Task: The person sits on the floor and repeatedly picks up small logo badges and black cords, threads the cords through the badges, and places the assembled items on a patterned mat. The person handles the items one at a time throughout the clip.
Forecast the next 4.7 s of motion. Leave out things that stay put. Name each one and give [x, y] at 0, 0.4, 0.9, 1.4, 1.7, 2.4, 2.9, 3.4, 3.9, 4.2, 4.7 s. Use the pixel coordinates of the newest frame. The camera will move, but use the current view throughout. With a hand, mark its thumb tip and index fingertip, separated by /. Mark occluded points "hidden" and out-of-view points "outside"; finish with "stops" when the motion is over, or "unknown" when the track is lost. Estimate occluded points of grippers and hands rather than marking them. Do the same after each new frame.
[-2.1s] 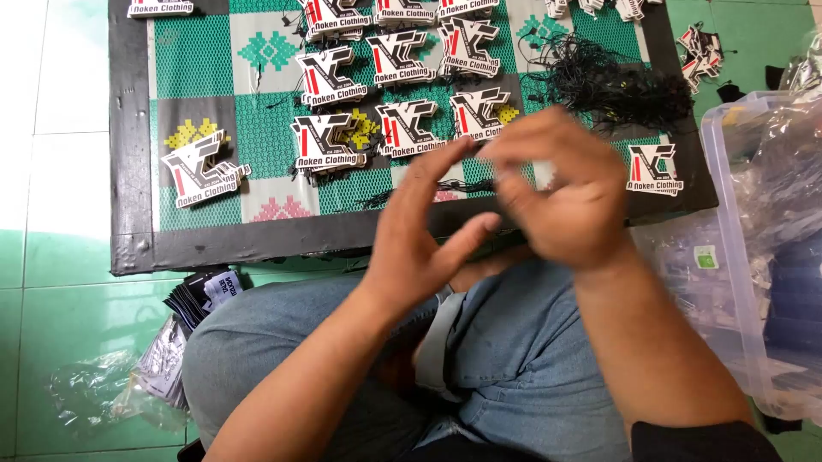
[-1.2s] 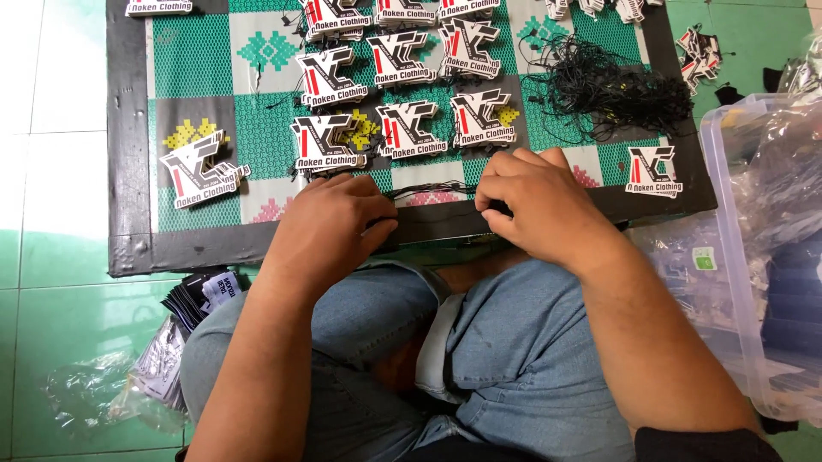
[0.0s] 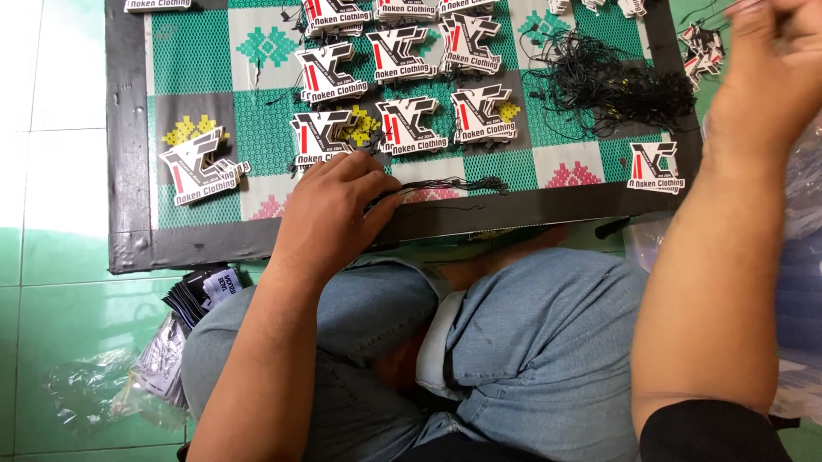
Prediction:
black cord: [704, 18] [532, 125] [438, 190] [436, 184] [429, 178] [428, 178] [432, 188] [433, 206] [428, 210] [430, 212] [438, 210]
left hand: [400, 195]/[393, 187] [453, 215]/[431, 151] [433, 197]/[437, 197] [398, 186]/[406, 182] [390, 180]/[398, 177] [389, 180]/[395, 177] [389, 190]/[400, 185] [374, 211]/[380, 212] [369, 217]/[366, 220] [368, 221]/[364, 212] [393, 208]/[378, 207]
right hand: outside/[743, 14] [545, 108]/[541, 106] [442, 187]/[441, 186] [485, 176]/[472, 182] [489, 164]/[467, 181] [480, 174]/[464, 171] [465, 197]/[463, 182] [491, 205]/[481, 201] [482, 211]/[486, 212] [483, 209]/[485, 207] [663, 93]/[665, 74]

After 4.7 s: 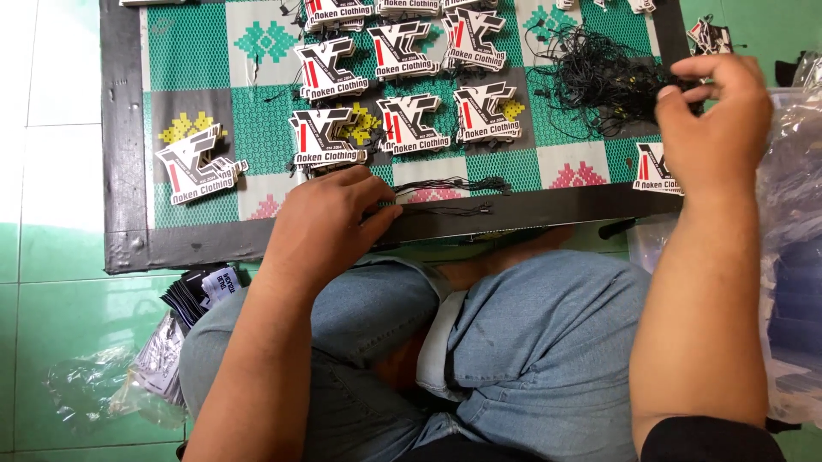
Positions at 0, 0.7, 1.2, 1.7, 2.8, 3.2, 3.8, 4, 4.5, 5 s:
black cord: hidden [638, 70] [600, 93] [539, 129] [431, 178] [461, 169] [489, 191] [448, 195] [426, 201] [430, 192]
left hand: [394, 208]/[379, 206] [399, 205]/[389, 203] [402, 202]/[398, 198] [445, 222]/[428, 166] [388, 181]/[385, 180] [403, 186]/[400, 181] [430, 201]/[427, 195] [387, 207]/[388, 198] [359, 197]/[360, 197] [364, 200]/[364, 198]
right hand: [672, 92]/[675, 72] [657, 67]/[655, 65] outside/[783, 2] [554, 104]/[558, 98] [478, 185]/[476, 180] [525, 166]/[522, 163] [549, 189]/[543, 187] [509, 195]/[502, 197] [490, 196]/[481, 196] [499, 182]/[492, 176]

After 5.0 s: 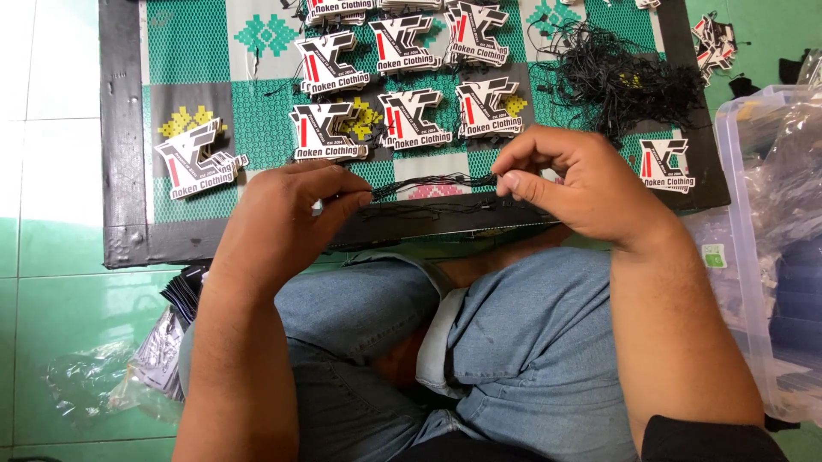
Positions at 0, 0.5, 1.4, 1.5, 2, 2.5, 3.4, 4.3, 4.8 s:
black cord: [434, 189] [459, 183] [538, 192] [536, 193] [539, 187] [458, 203] [444, 202] hidden hidden
black cord: hidden hidden hidden hidden hidden hidden hidden [618, 140] [655, 116]
left hand: [367, 197]/[367, 195] [469, 222]/[446, 183] [383, 199]/[370, 180] [389, 199]/[375, 178] [418, 195]/[408, 178] [449, 216]/[453, 202] [397, 203]/[390, 206] [397, 200]/[386, 193] [399, 198]/[390, 191]
right hand: [504, 179]/[496, 173] [468, 173]/[468, 157] [547, 173]/[544, 166] [550, 183]/[549, 181] [545, 166]/[546, 172] [464, 205]/[464, 200] [496, 194]/[492, 190] [624, 140]/[635, 145] [679, 110]/[667, 106]

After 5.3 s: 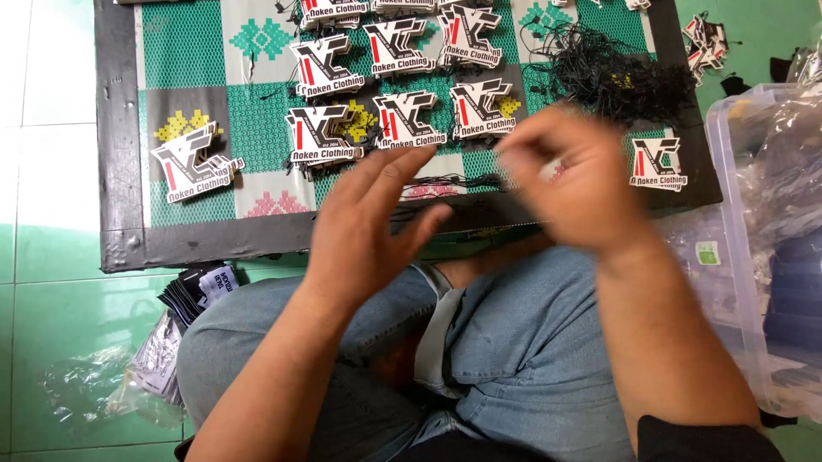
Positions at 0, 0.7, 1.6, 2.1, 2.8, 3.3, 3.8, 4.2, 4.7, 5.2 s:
black cord: [495, 160] [442, 190] [433, 210] [430, 199] hidden hidden hidden hidden hidden hidden
black cord: hidden hidden hidden hidden hidden [612, 146] [644, 114] [692, 50] [446, 178] [435, 197]
left hand: [449, 208]/[432, 149] [420, 206]/[419, 159] [436, 220]/[441, 209] [379, 201]/[381, 201] [386, 191]/[374, 185] [386, 191]/[374, 189] [386, 188]/[374, 188] [409, 176]/[401, 149] [429, 200]/[434, 187] [381, 202]/[383, 174]
right hand: [501, 150]/[501, 154] [466, 188]/[462, 187] [438, 211]/[432, 213] [473, 193]/[475, 199] [615, 152]/[628, 142] [631, 151]/[621, 152] [688, 102]/[681, 96] [737, 30]/[734, 36] [461, 171]/[471, 171] [491, 184]/[485, 178]

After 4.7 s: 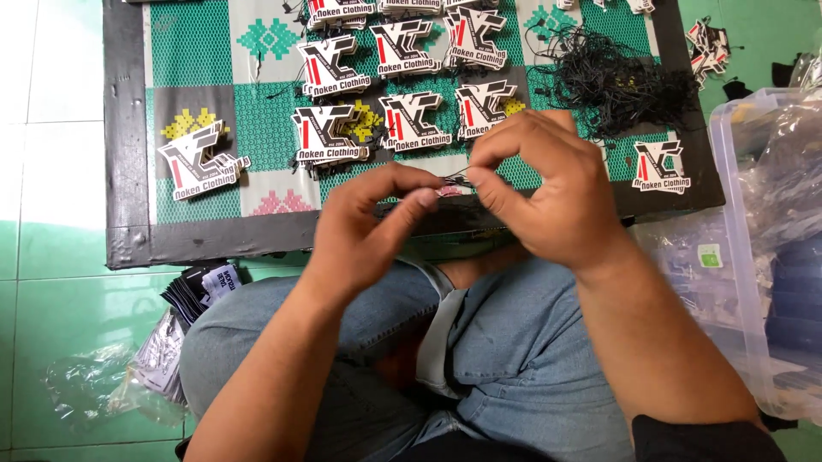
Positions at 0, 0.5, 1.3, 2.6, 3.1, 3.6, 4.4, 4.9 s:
bundle of straightened black cords: [450, 182] [450, 182] [450, 182] [450, 182] [450, 182] [450, 182] [436, 195] [400, 207]
black cord: [452, 177] [439, 196] hidden hidden hidden hidden hidden hidden
black cord: hidden hidden hidden [689, 36] [447, 174] [440, 190] hidden hidden
left hand: [434, 199]/[439, 185] [386, 200]/[388, 173] [390, 186]/[386, 166] [419, 178]/[411, 147] [429, 193]/[434, 183] [388, 199]/[380, 186] [414, 205]/[413, 190] [372, 190]/[375, 177]
right hand: [467, 170]/[477, 170] [495, 184]/[489, 178] [534, 99]/[532, 90] outside/[729, 17] [467, 158]/[463, 162] [492, 194]/[492, 192] [467, 207]/[471, 186] [423, 224]/[427, 208]

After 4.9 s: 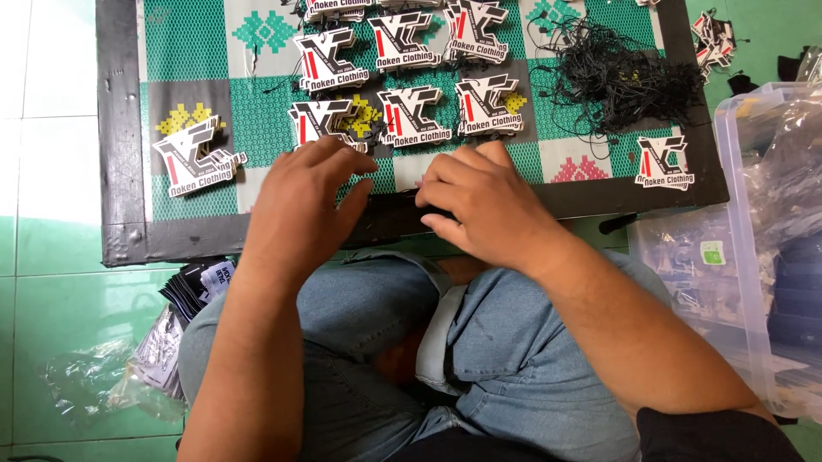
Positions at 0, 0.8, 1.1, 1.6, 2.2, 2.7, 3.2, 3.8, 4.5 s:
Noken Clothing logo badge: [191, 157] [191, 157] [191, 157] [191, 157] [191, 157] [191, 157] [188, 145] [367, 159] [415, 169]
bundle of straightened black cords: [401, 205] [405, 200] [416, 196] stops
black cord: hidden hidden [422, 206] [424, 181] [426, 197] [419, 189] [445, 157] [452, 151] [442, 175]
left hand: [373, 188]/[375, 174] [405, 245]/[399, 223] [416, 228]/[413, 225] [373, 182]/[369, 183] [421, 210]/[416, 200] [295, 156]/[272, 131] [197, 157]/[166, 175] [373, 158]/[369, 165] [402, 171]/[406, 179]
right hand: [424, 222]/[428, 205] [427, 232]/[430, 228] [431, 207]/[440, 206] [481, 188]/[478, 184] [420, 216]/[410, 189] [437, 189]/[440, 196] [458, 160]/[460, 168] [468, 155]/[471, 160] [445, 172]/[445, 174]

